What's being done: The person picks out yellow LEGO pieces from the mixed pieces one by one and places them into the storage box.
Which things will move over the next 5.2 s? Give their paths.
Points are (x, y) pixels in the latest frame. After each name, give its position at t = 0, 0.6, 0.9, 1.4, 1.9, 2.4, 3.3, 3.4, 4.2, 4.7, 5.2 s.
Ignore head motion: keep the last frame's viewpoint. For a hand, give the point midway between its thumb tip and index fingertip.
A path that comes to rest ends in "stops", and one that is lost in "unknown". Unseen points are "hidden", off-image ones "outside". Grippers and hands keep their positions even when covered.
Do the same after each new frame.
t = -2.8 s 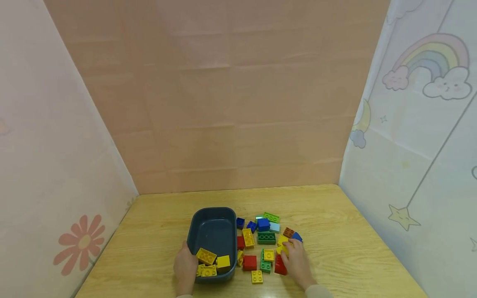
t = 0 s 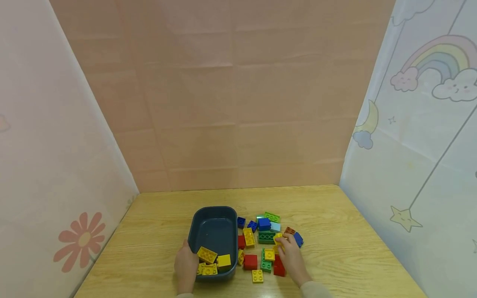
small yellow brick: (278, 238) (257, 236) (242, 241) (226, 250) (223, 258) stops
right hand: (281, 247) (258, 246) (243, 251) (226, 263) (222, 274) (223, 273) (254, 249) (260, 246) (287, 245) stops

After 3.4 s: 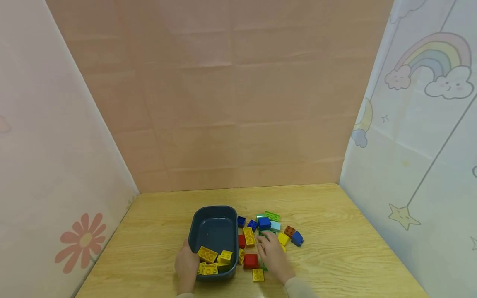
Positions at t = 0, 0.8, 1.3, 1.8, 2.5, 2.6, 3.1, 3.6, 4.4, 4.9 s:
small yellow brick: (283, 239) (283, 239) (281, 239) (281, 238) (282, 243) (282, 242) (282, 242) (283, 234) (253, 237) (230, 244)
right hand: (260, 244) (287, 243) (290, 244) (290, 244) (288, 250) (288, 249) (288, 247) (285, 239) (252, 244) (231, 251)

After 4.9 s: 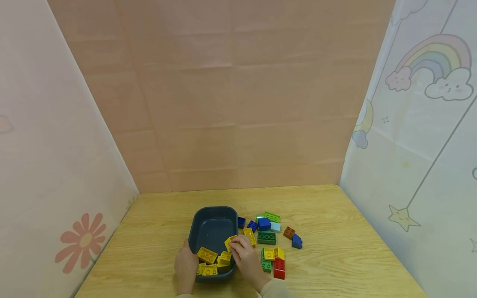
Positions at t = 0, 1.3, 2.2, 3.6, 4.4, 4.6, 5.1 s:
small yellow brick: (230, 243) (216, 255) hidden (212, 253) stops
right hand: (231, 251) (213, 265) (208, 274) (249, 257) (275, 254) (278, 256) (279, 254)

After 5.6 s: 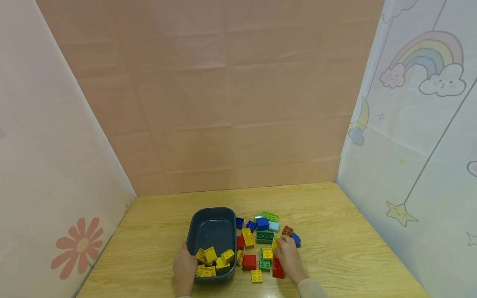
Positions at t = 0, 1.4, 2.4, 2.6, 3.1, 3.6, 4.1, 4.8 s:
small yellow brick: (275, 243) (226, 249) (216, 241) stops
right hand: (280, 249) (228, 258) (224, 269) (224, 270) (238, 263) (258, 257) (263, 260) (261, 251)

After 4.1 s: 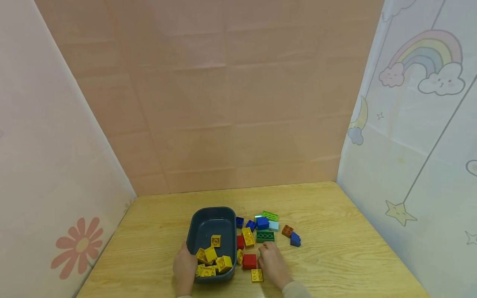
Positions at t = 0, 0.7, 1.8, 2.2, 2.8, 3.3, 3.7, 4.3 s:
small yellow brick: hidden (263, 247) (246, 242) (239, 243) (230, 255) stops
right hand: (263, 259) (261, 251) (246, 240) (241, 243) (230, 263) (226, 270) stops

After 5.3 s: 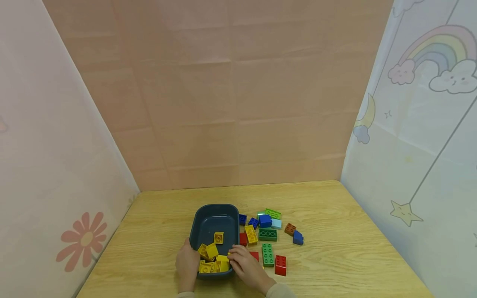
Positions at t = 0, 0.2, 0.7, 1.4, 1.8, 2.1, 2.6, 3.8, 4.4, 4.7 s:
long yellow brick: (251, 234) (251, 234) (249, 231) (250, 233) (251, 236) (255, 226) (232, 232) (229, 245) stops
right hand: (231, 264) (237, 254) (250, 239) (251, 248) (254, 251) (257, 238) (235, 245) (232, 255) (243, 250) (244, 252)

